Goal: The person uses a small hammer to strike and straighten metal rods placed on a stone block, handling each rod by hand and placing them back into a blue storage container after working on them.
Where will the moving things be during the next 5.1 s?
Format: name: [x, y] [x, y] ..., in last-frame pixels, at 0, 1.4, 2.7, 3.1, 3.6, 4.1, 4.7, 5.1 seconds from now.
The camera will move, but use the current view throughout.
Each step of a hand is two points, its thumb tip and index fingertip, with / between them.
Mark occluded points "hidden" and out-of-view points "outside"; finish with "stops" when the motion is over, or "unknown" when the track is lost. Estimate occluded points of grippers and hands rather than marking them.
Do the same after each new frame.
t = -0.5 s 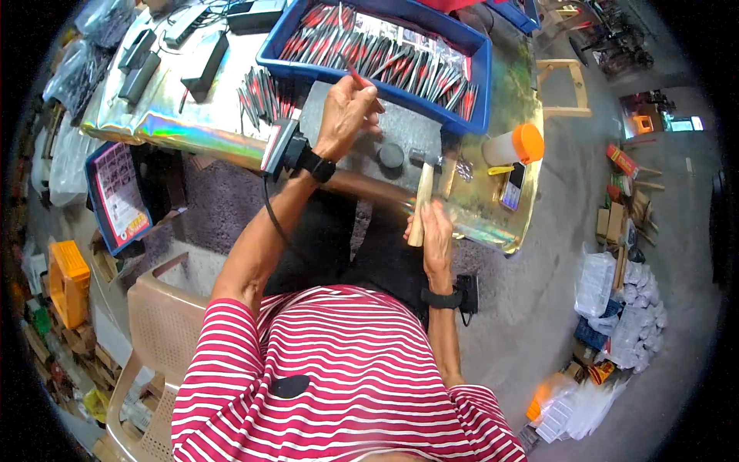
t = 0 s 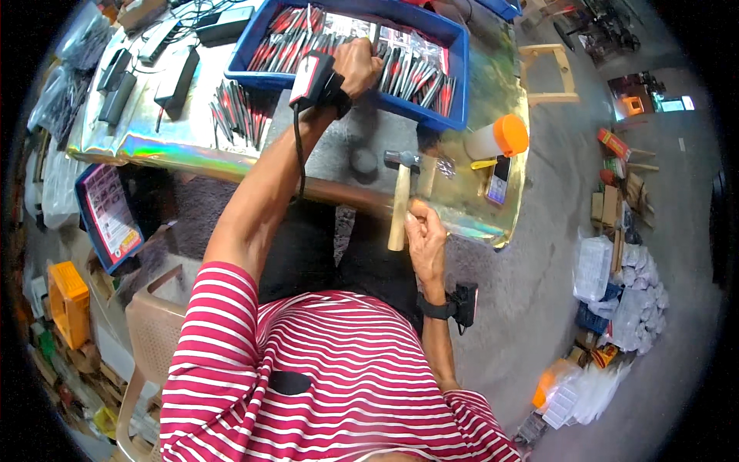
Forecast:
red and black metal rod: hidden hidden hidden [220, 131] [288, 178] [299, 196] [318, 165] [326, 165]
small silver metal piece: hidden hidden hidden hidden [325, 195] [334, 211] [358, 174] [364, 180]
left hand: [382, 57]/[368, 54] [226, 130]/[219, 122] [217, 126]/[206, 121] [223, 127]/[225, 122] [290, 175]/[309, 176] [303, 191]/[315, 186] [327, 169]/[328, 158] [347, 177]/[352, 173]
right hand: [410, 215]/[410, 211] [430, 165]/[430, 164] [432, 164]/[429, 162] [435, 169]/[438, 166] [337, 194]/[336, 191] [343, 211]/[346, 206] [367, 176]/[367, 175] [372, 181]/[369, 182]

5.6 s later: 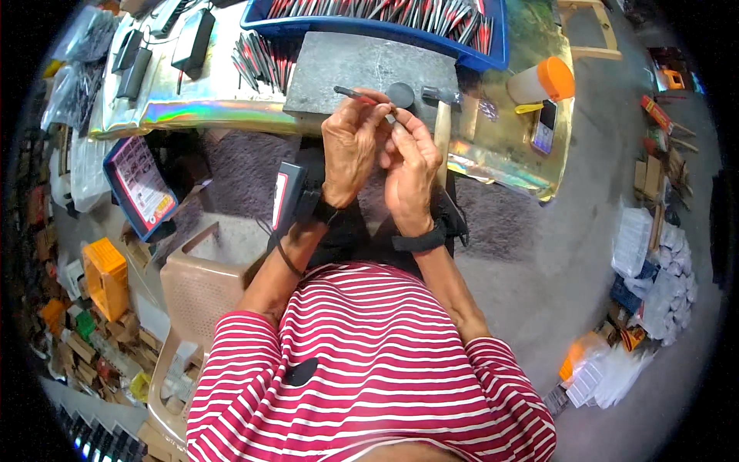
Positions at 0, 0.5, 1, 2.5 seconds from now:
red and black metal rod: [365, 99] [374, 80] [381, 71] [409, 81]
left hand: [386, 105]/[386, 101] [392, 90]/[393, 88] [394, 83]/[396, 81] [394, 96]/[405, 85]
right hand: [401, 125]/[396, 113] [403, 152]/[398, 134] [412, 201]/[403, 188] [451, 172]/[449, 163]

